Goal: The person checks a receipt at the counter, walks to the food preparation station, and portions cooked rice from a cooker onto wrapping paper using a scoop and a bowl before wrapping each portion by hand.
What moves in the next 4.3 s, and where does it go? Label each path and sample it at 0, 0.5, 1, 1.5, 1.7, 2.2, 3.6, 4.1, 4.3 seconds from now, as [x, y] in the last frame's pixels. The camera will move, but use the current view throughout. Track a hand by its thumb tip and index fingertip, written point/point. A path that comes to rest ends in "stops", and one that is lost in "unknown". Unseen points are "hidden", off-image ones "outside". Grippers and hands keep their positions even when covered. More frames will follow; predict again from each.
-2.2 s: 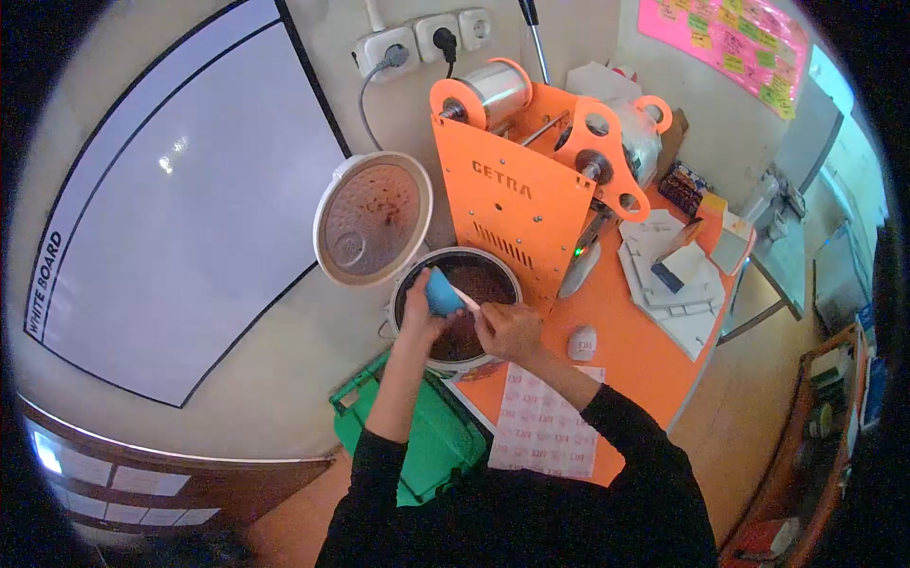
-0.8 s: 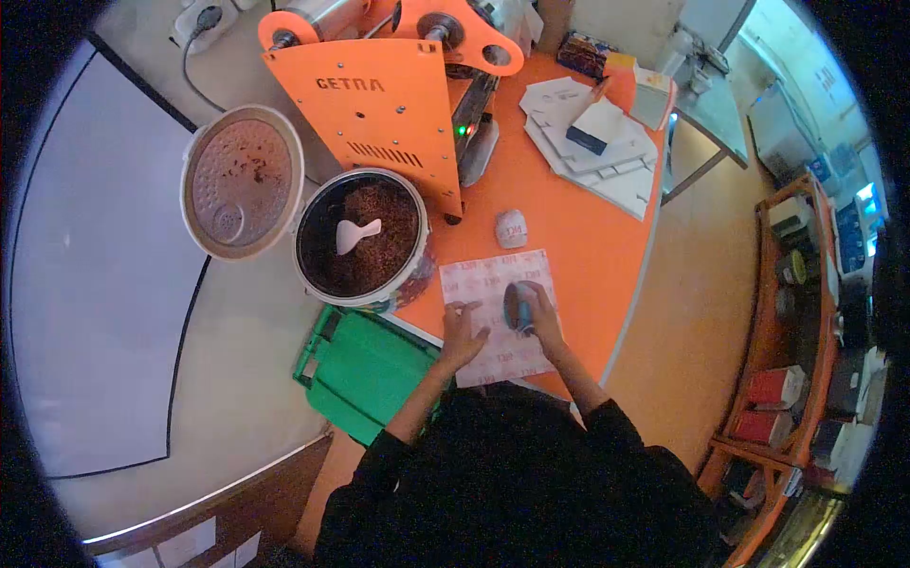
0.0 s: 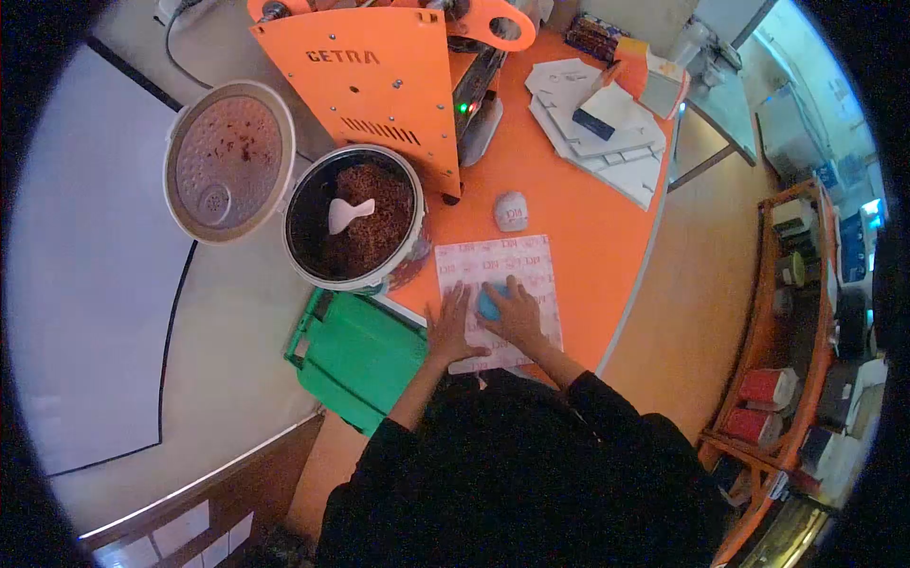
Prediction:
small blue bowl: [492, 301] [534, 287] [599, 286] stops
left hand: [489, 355]/[466, 289] [488, 368]/[481, 330] [480, 375]/[485, 359] [519, 364]/[522, 344] [503, 365]/[507, 350] [478, 348]/[478, 339] [444, 316]/[449, 319] [469, 297]/[474, 282] [498, 282]/[505, 274]
right hand: [484, 319]/[489, 284] [521, 296]/[542, 268] [557, 307]/[568, 283] [557, 335]/[551, 326] [561, 338]/[551, 331] [554, 329]/[554, 321] [509, 330]/[498, 304] stops

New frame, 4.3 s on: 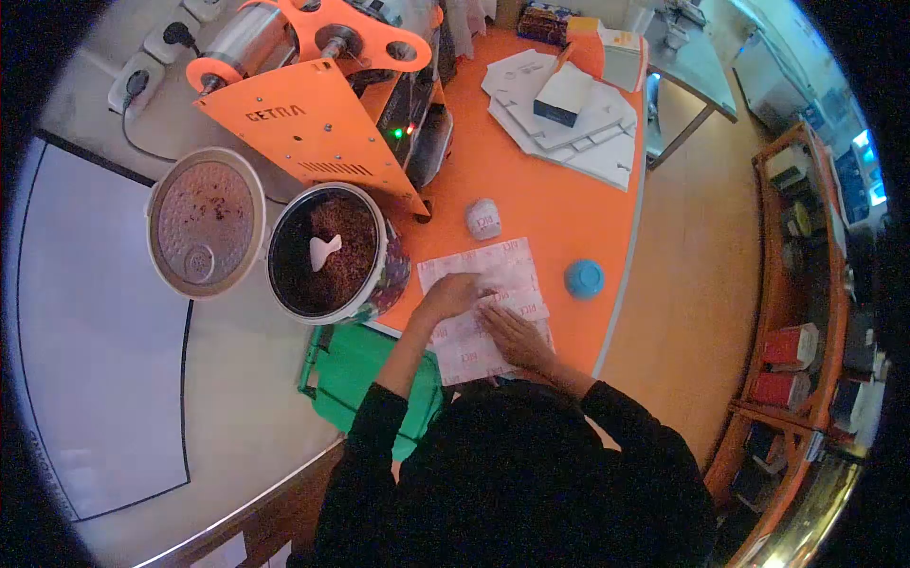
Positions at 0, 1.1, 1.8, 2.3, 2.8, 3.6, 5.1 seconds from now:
printed paper rice wrapper: [482, 308] [485, 308] [484, 308] [485, 306] [487, 310] [489, 308] [465, 242]
left hand: [476, 292]/[483, 283] [486, 337]/[495, 309] [472, 339]/[475, 324] [462, 320]/[458, 304] [466, 316]/[465, 306] [467, 318]/[469, 303] [462, 229]/[442, 235]
right hand: [500, 337]/[482, 316] [513, 290]/[491, 276] [516, 326]/[510, 315] [515, 305]/[510, 288] [504, 310]/[503, 294] [507, 322]/[503, 300] [549, 300]/[553, 281]

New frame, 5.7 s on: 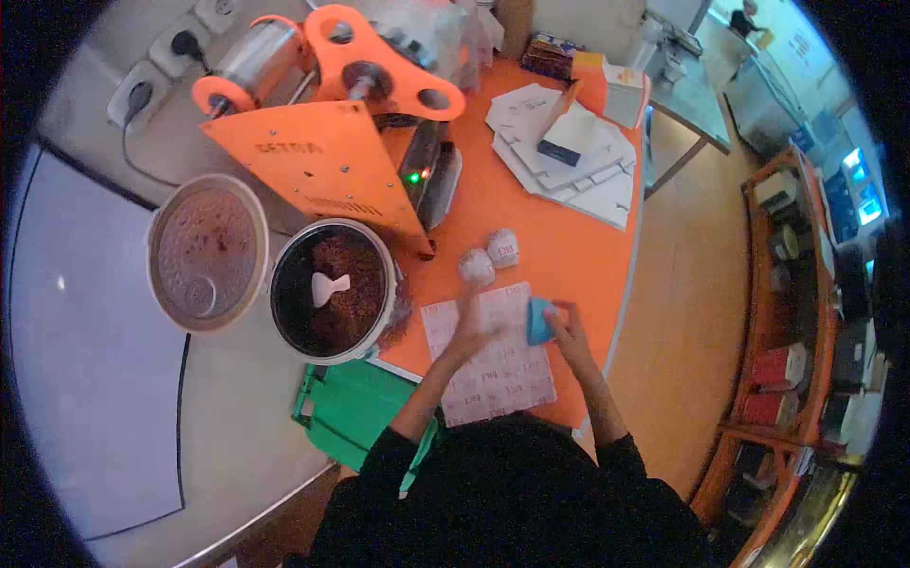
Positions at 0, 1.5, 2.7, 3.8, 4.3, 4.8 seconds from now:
small blue bowl: [540, 321] [460, 372] stops
white plastic rice scoop: [328, 287] [296, 269] hidden [299, 318] [309, 261] [309, 274]
left hand: [498, 313]/[471, 282] [352, 362]/[287, 358] [362, 360]/[300, 359] stops
right hand: [545, 314]/[552, 308] [309, 270]/[308, 264] [311, 286]/[316, 285] [313, 330]/[314, 318] [322, 262]/[323, 258] [318, 283]/[322, 277]

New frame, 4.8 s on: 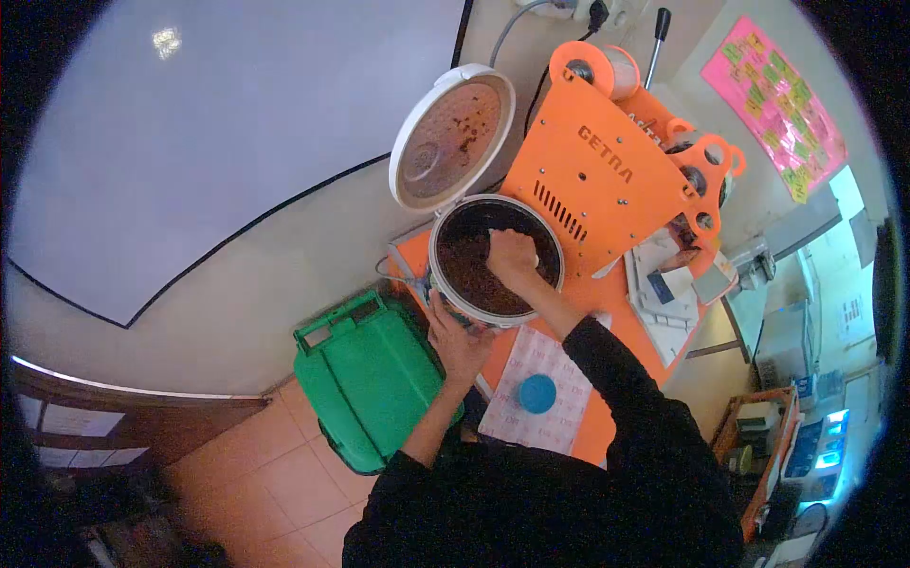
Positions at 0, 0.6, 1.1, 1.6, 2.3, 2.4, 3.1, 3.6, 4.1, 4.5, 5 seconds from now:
small blue bowl: [536, 393] [536, 393] [534, 396] [469, 343] [466, 345] [463, 346] [452, 260] [506, 249] [467, 232] [448, 238] [483, 247]
white plastic rice scoop: [493, 234] [492, 236] [496, 236] [484, 247] [492, 268] [493, 267] [517, 256] [518, 255] [482, 244] [475, 266] [504, 240]
left hand: [500, 326]/[433, 293] [526, 390]/[490, 349] [533, 416]/[523, 373] [480, 370]/[437, 303] [477, 377]/[454, 305] [473, 378]/[446, 300] [468, 271]/[429, 242] [511, 221]/[497, 230] [461, 217]/[444, 212] [438, 224]/[424, 215] [492, 234]/[464, 222]
right hand: [498, 247]/[499, 245] [508, 248]/[509, 244] [519, 237]/[523, 231] [495, 239]/[505, 238] [486, 264]/[495, 270] [488, 265]/[496, 272] [521, 257]/[523, 265] [547, 266]/[551, 263] [507, 243]/[512, 236] [489, 264]/[494, 265] [531, 250]/[537, 254]

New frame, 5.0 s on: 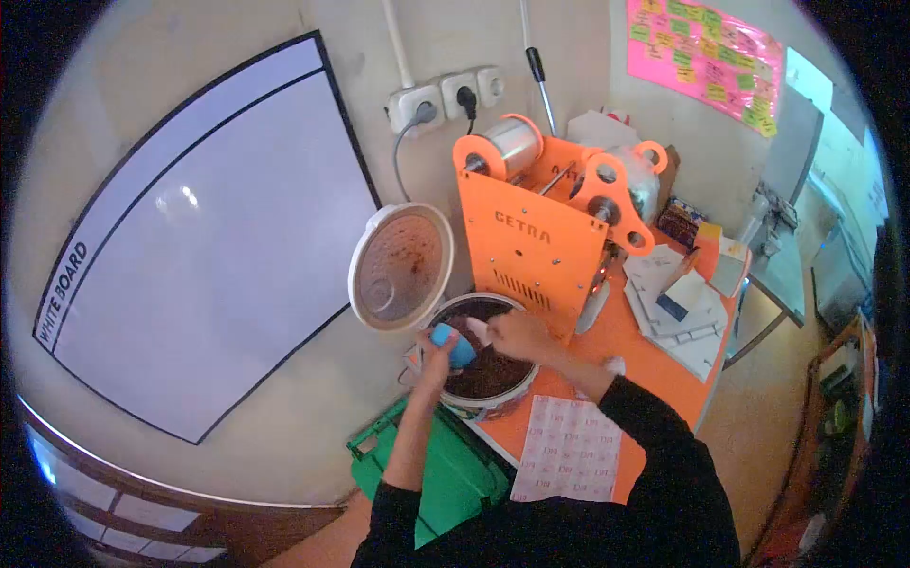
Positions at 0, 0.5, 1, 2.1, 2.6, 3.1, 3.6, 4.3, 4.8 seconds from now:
small blue bowl: [452, 345] [472, 337] [445, 341] [446, 343] [416, 357] [574, 441] [575, 449] [650, 440] [650, 440]
white plastic rice scoop: [479, 331] [483, 336] [491, 323] [449, 338] [464, 333] [490, 350] stops
left hand: [453, 333]/[434, 329] [471, 315]/[472, 316] [449, 345]/[433, 322] [475, 352]/[433, 328] [446, 370]/[397, 344] [566, 472]/[544, 428] [537, 498]/[550, 482] [542, 494]/[552, 485] [542, 482]/[541, 481]
right hand: [490, 336]/[501, 336] [493, 359]/[506, 358] [513, 328]/[523, 317] [477, 346]/[467, 346] [480, 333]/[482, 333] [577, 440]/[569, 420] [574, 457]/[589, 432] [568, 499]/[575, 494] [561, 487]/[565, 478]

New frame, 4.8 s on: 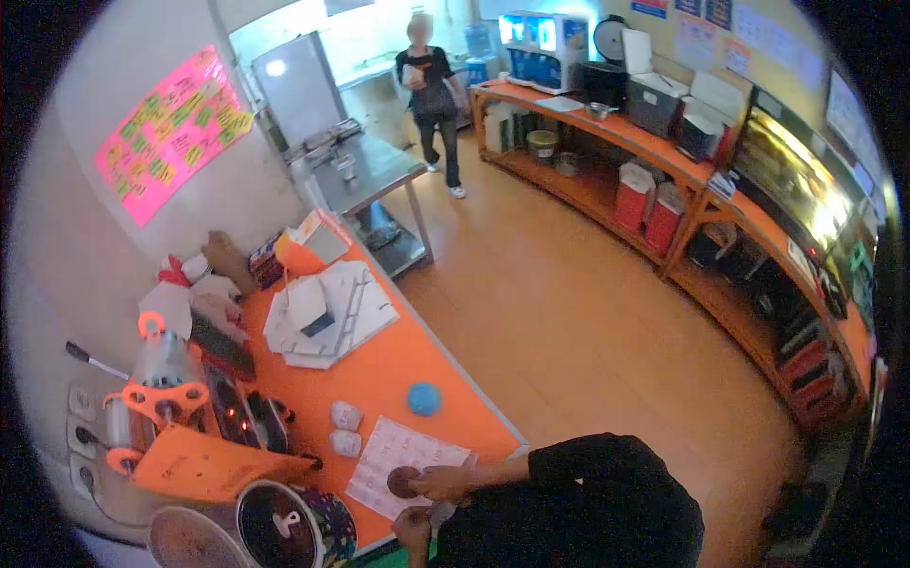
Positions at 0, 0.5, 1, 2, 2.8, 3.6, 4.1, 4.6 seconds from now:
left hand: [427, 513]/[425, 513] [421, 510]/[418, 507] [405, 524]/[402, 523] [376, 527]/[388, 528] [379, 486]/[377, 481] [409, 488]/[402, 479] [413, 501]/[407, 497] [394, 500]/[384, 498]
right hand: [433, 502]/[427, 495] [433, 506]/[424, 498] [430, 461]/[436, 454] [414, 492]/[396, 490] [423, 493]/[399, 490] [431, 493]/[413, 489] [428, 478]/[415, 473] [411, 468]/[391, 456]

